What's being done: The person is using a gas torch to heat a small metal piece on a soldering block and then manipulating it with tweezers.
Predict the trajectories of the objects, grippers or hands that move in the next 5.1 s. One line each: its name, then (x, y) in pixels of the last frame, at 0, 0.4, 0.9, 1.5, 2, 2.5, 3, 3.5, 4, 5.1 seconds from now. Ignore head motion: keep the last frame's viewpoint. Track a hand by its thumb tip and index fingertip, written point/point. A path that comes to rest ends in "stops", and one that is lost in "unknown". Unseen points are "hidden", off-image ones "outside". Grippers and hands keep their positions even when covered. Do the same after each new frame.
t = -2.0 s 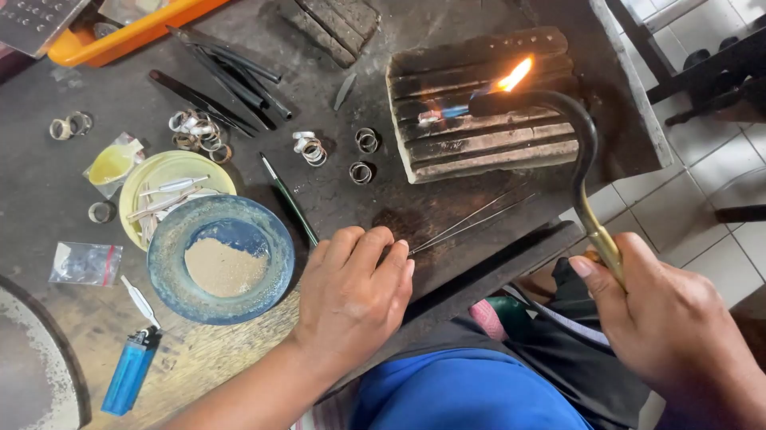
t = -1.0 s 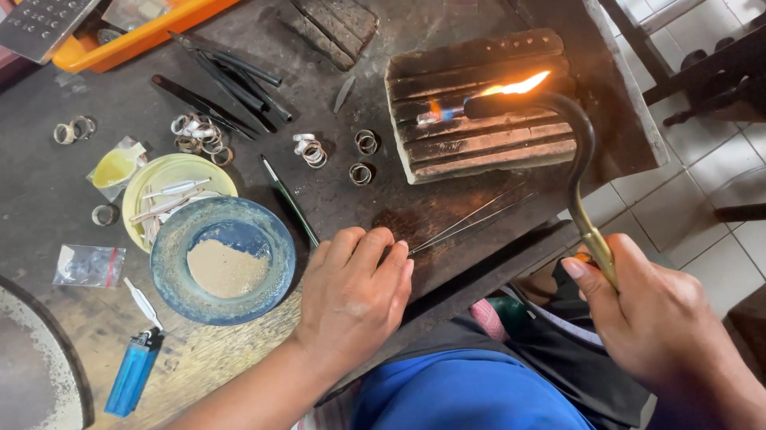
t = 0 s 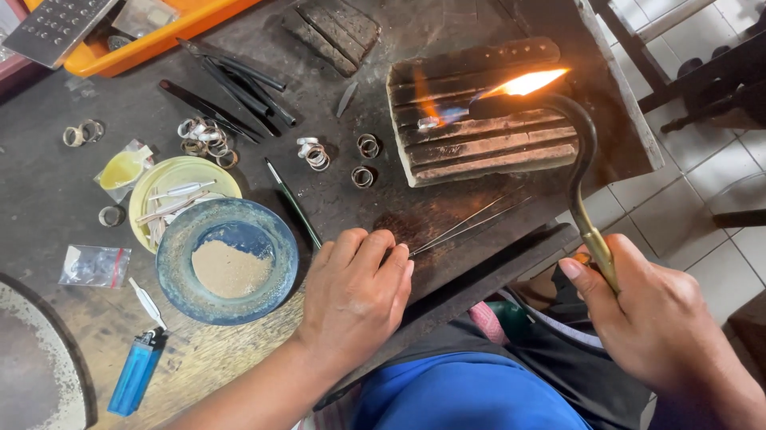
gas torch with curved neck and brass handle: (574, 195) (569, 196) (579, 197) (593, 203) (602, 205) (594, 207) (593, 193) (593, 184) (594, 205) (579, 199)
long metal tweezers: (425, 246) (425, 246) (425, 246) (424, 267) (413, 287) (422, 287) (413, 291) stops
left hand: (408, 262)/(402, 249) (407, 260)/(395, 261) (399, 258)/(395, 268) (413, 276)/(408, 275) (394, 315)/(390, 306) (421, 316)/(418, 292) (421, 299)/(419, 278) stops
right hand: (576, 271)/(607, 289) (573, 272)/(594, 282) (584, 277)/(617, 285) (589, 277)/(601, 275) (589, 277)/(600, 278) (588, 281)/(602, 278) (613, 268)/(642, 269) (612, 257)/(633, 256) (590, 278)/(596, 279) (587, 275)/(615, 276)

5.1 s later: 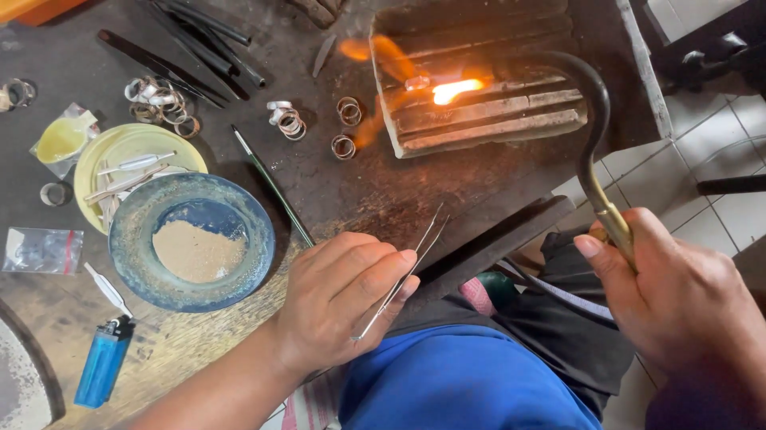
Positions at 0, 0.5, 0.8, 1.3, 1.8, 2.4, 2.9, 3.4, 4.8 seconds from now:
gas torch with curved neck and brass handle: (585, 167) (597, 157) (598, 158) (588, 162) (574, 146) (545, 149) (594, 144) (583, 169) (564, 142)
long metal tweezers: (402, 275) (398, 278) (398, 278) (397, 279) (397, 280) (391, 282) (392, 283) (396, 257) (390, 271)
left hand: (411, 277)/(408, 258) (409, 279)/(406, 260) (409, 279)/(407, 261) (410, 280)/(407, 261) (407, 282)/(404, 263) (401, 285)/(398, 266) (402, 286)/(399, 267) (406, 258)/(403, 239) (397, 280)/(376, 260)
right hand: (589, 249)/(618, 250) (610, 233)/(631, 233) (615, 234)/(630, 239) (608, 236)/(631, 241) (604, 225)/(634, 222) (592, 227)/(624, 234) (606, 223)/(626, 231) (572, 235)/(579, 242) (570, 204)/(571, 212)

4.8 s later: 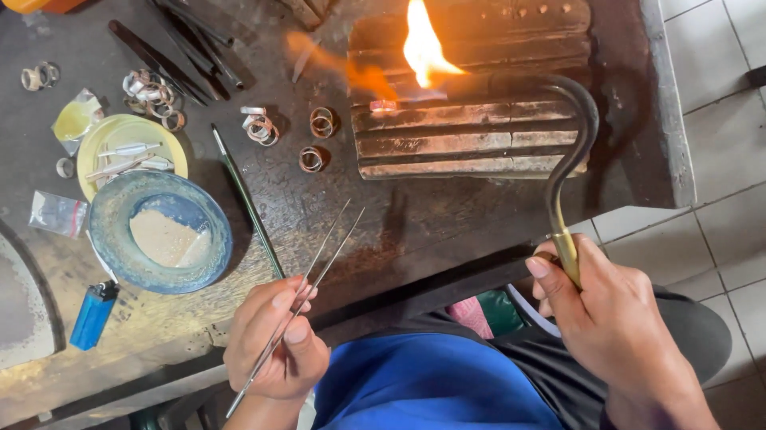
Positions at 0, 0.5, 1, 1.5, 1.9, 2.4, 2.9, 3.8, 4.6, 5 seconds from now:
gas torch with curved neck and brass handle: (553, 191) (534, 195) (545, 186) (625, 183) (560, 183) (550, 189) (557, 186) (564, 179) stops
long metal tweezers: (294, 311) (290, 312) (246, 289) (228, 249) (250, 221) (265, 216) (264, 215) (178, 274) (219, 161) (220, 142)
left hand: (295, 323)/(286, 296) (291, 321)/(284, 294) (250, 298)/(242, 267) (244, 247)/(230, 225) (265, 223)/(252, 198) (277, 220)/(262, 197) (276, 220)/(262, 197) (215, 251)/(196, 235) (257, 157)/(249, 136) (257, 142)/(255, 123)
right hand: (542, 263)/(545, 271) (528, 271)/(532, 275) (535, 264)/(539, 272) (555, 247)/(556, 248) (535, 257)/(537, 258) (523, 259)/(533, 258) (524, 255)/(536, 263) (526, 251)/(542, 266) stops

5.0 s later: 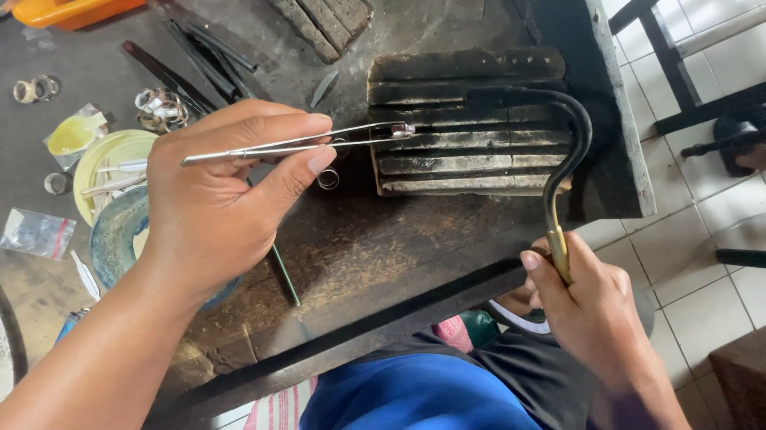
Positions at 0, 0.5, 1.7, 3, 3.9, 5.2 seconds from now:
gas torch with curved neck and brass handle: (551, 192) (552, 194) (557, 196) (559, 206) (552, 214) (546, 220)
long metal tweezers: (293, 146) (277, 146) (284, 112) (347, 209) (364, 267) (356, 263)
small silver ring: (403, 129) (403, 129) (402, 119) (434, 176) (426, 175) (426, 175)
left hand: (327, 146)/(326, 130) (317, 144)/(312, 129) (330, 111)/(318, 103) (380, 210)/(377, 189) (366, 282)/(356, 262) (357, 277)/(348, 259)
right hand: (532, 259)/(538, 267) (530, 260)/(533, 264) (534, 258)/(538, 263) (535, 267)/(542, 270) (524, 274)/(529, 280) (516, 274)/(519, 284)

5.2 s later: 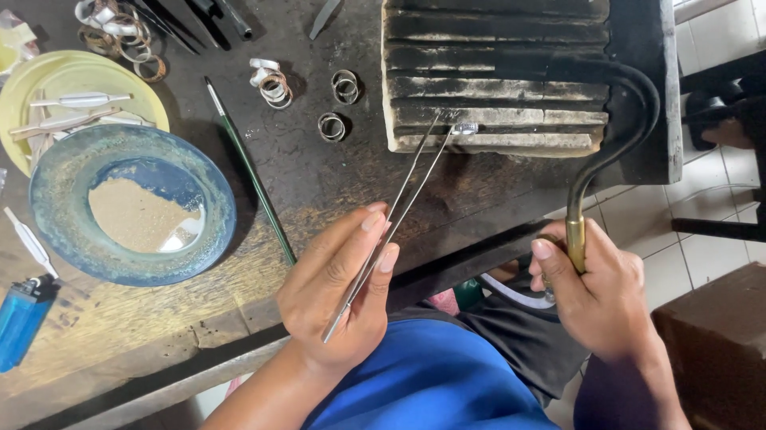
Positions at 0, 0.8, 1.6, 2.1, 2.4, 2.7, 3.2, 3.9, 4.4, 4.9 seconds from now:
gas torch with curved neck and brass handle: (578, 185) (568, 204) (636, 234) (612, 227) (597, 224) (562, 213) (556, 209) (572, 210) (600, 215) (644, 179)
long metal tweezers: (388, 229) (399, 234) (402, 222) (398, 224) (400, 223) (404, 221) (409, 217) (410, 226) (397, 224) (383, 214)
left hand: (388, 245)/(381, 225) (403, 247)/(399, 230) (402, 241)/(395, 218) (399, 241)/(389, 215) (400, 240)/(392, 217) (406, 237)/(399, 214) (410, 233)/(403, 210) (409, 241)/(404, 218) (394, 242)/(390, 219) (384, 242)/(369, 217)
right hand: (541, 242)/(541, 252) (539, 260)/(539, 268) (565, 267)/(552, 273) (557, 265)/(545, 285) (551, 267)/(542, 276) (534, 266)/(535, 271) (531, 266)/(534, 269) (542, 265)/(541, 267) (562, 260)/(555, 269) (583, 217)/(569, 237)

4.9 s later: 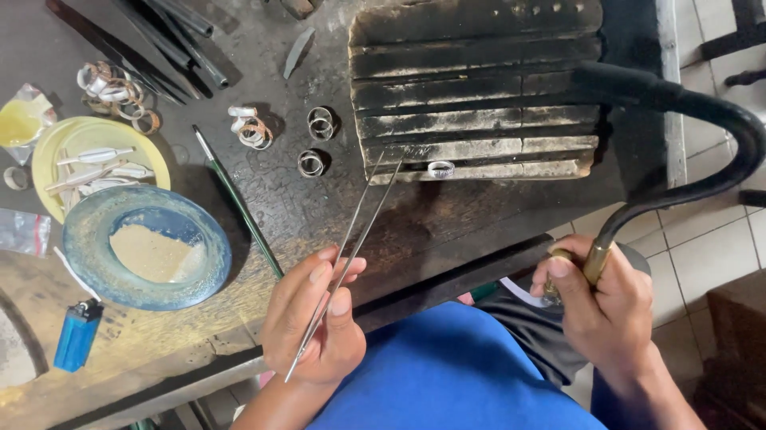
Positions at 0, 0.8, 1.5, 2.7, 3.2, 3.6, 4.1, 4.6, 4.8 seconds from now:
gas torch with curved neck and brass handle: (622, 216) (575, 194) (560, 221) (563, 218) (565, 212) (567, 209) (564, 213) stops
long metal tweezers: (339, 268) (343, 291) (335, 340) outside outside outside outside outside outside
small silver ring: (440, 168) (440, 168) (440, 168) (280, 297) stops
left hand: (339, 294)/(325, 272) (343, 306)/(330, 289) (343, 343)/(329, 338) outside outside outside outside outside outside
right hand: (554, 254)/(545, 269) (537, 258)/(537, 268) (522, 280)/(526, 298) (517, 272)/(517, 283) (517, 270)/(518, 278) stops

